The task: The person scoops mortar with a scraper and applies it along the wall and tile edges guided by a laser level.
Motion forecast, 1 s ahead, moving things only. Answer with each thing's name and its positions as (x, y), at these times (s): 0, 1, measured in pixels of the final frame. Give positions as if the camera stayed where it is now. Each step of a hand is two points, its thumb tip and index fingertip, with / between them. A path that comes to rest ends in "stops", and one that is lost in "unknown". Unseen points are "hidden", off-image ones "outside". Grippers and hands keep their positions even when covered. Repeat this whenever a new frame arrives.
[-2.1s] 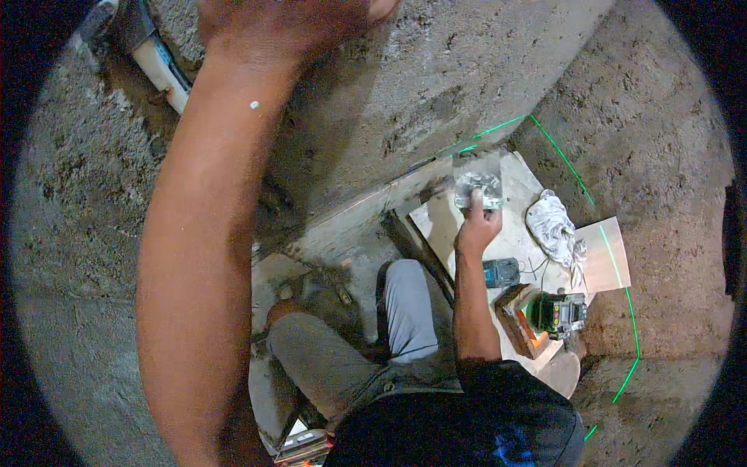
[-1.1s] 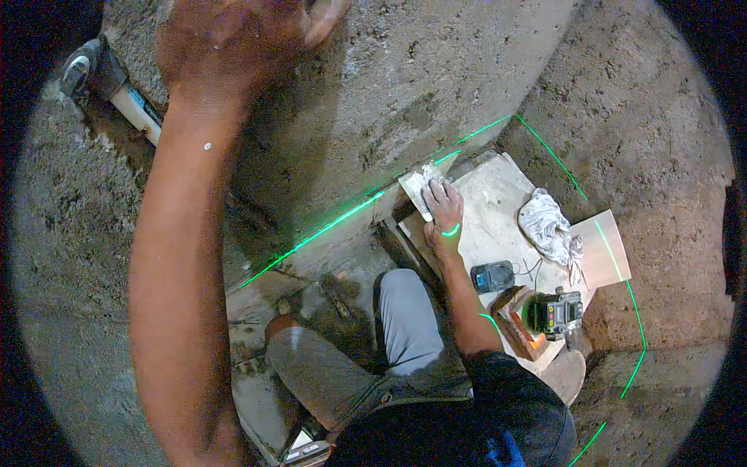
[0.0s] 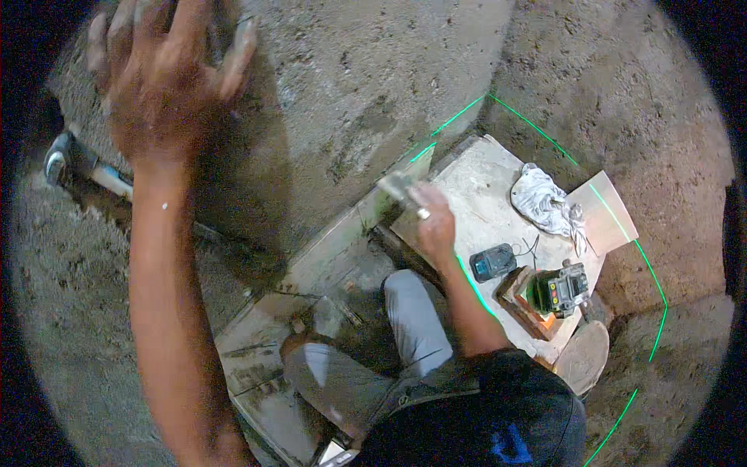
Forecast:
metal mortar scraper: (400, 191) (389, 207)
left hand: (217, 42)/outside (234, 22)/outside

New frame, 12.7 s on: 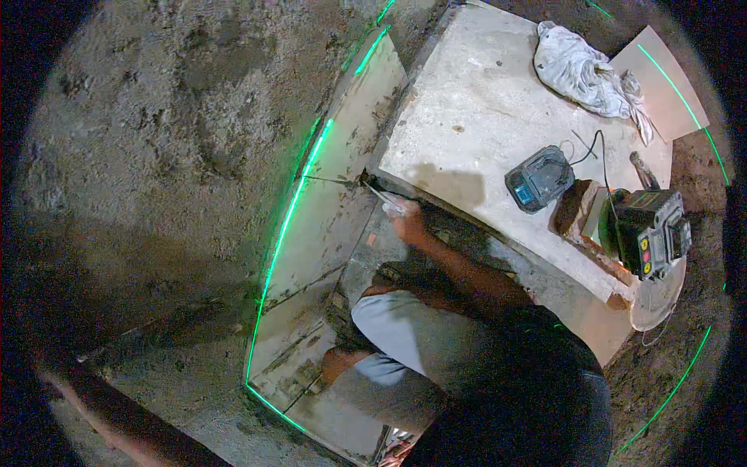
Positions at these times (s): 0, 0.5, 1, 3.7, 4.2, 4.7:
metal mortar scraper: (386, 201) (396, 202) (406, 197) (647, 263) (660, 271) (721, 232)
right hand: (384, 209)/(390, 202) (397, 215)/(404, 197) (409, 216)/(411, 203) (652, 263)/(654, 258) (668, 282)/(666, 281) unknown

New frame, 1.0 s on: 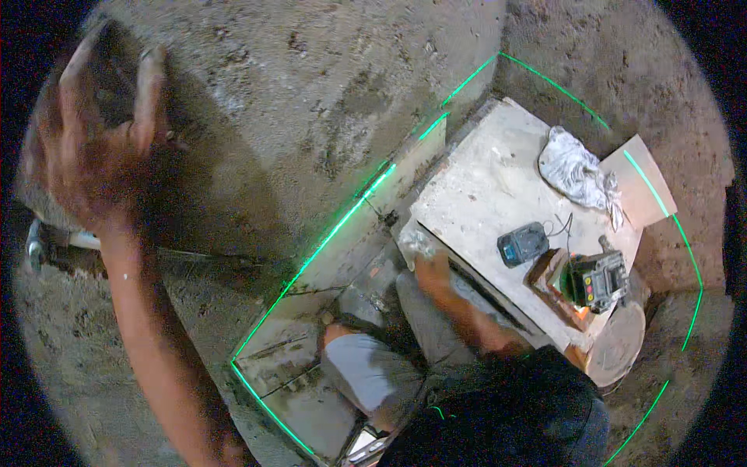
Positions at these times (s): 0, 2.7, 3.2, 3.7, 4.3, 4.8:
metal mortar scraper: (416, 242) (607, 332) (619, 339) (664, 283) (420, 190) (396, 174)
right hand: (415, 257)/(419, 248) (612, 332)/(615, 329) (625, 347)/(624, 348) (678, 292)/(674, 280) (438, 186)/(436, 182) (409, 166)/(412, 161)

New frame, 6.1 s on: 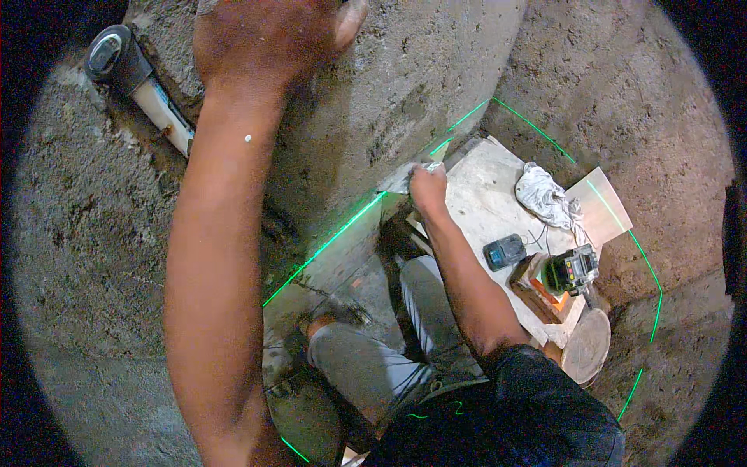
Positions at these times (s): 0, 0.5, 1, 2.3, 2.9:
metal mortar scraper: (402, 179) (401, 178) (407, 176) (408, 174) (414, 166)

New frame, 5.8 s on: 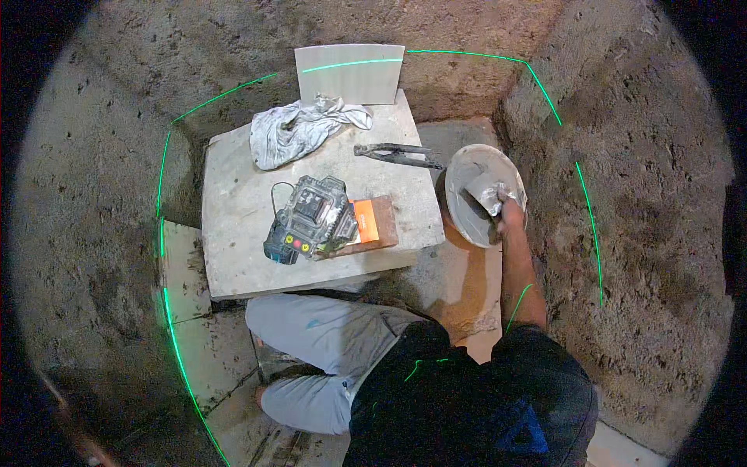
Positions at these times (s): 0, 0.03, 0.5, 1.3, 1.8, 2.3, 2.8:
metal mortar scraper: (488, 191) (489, 192) (481, 143) (177, 266) (173, 296) (176, 287) (172, 294)
right hand: (499, 193)/(497, 191) (500, 193)/(499, 190) (501, 140)/(492, 134) (176, 253)/(173, 247) (168, 278)/(171, 279) (170, 271)/(174, 270) (164, 276)/(166, 271)

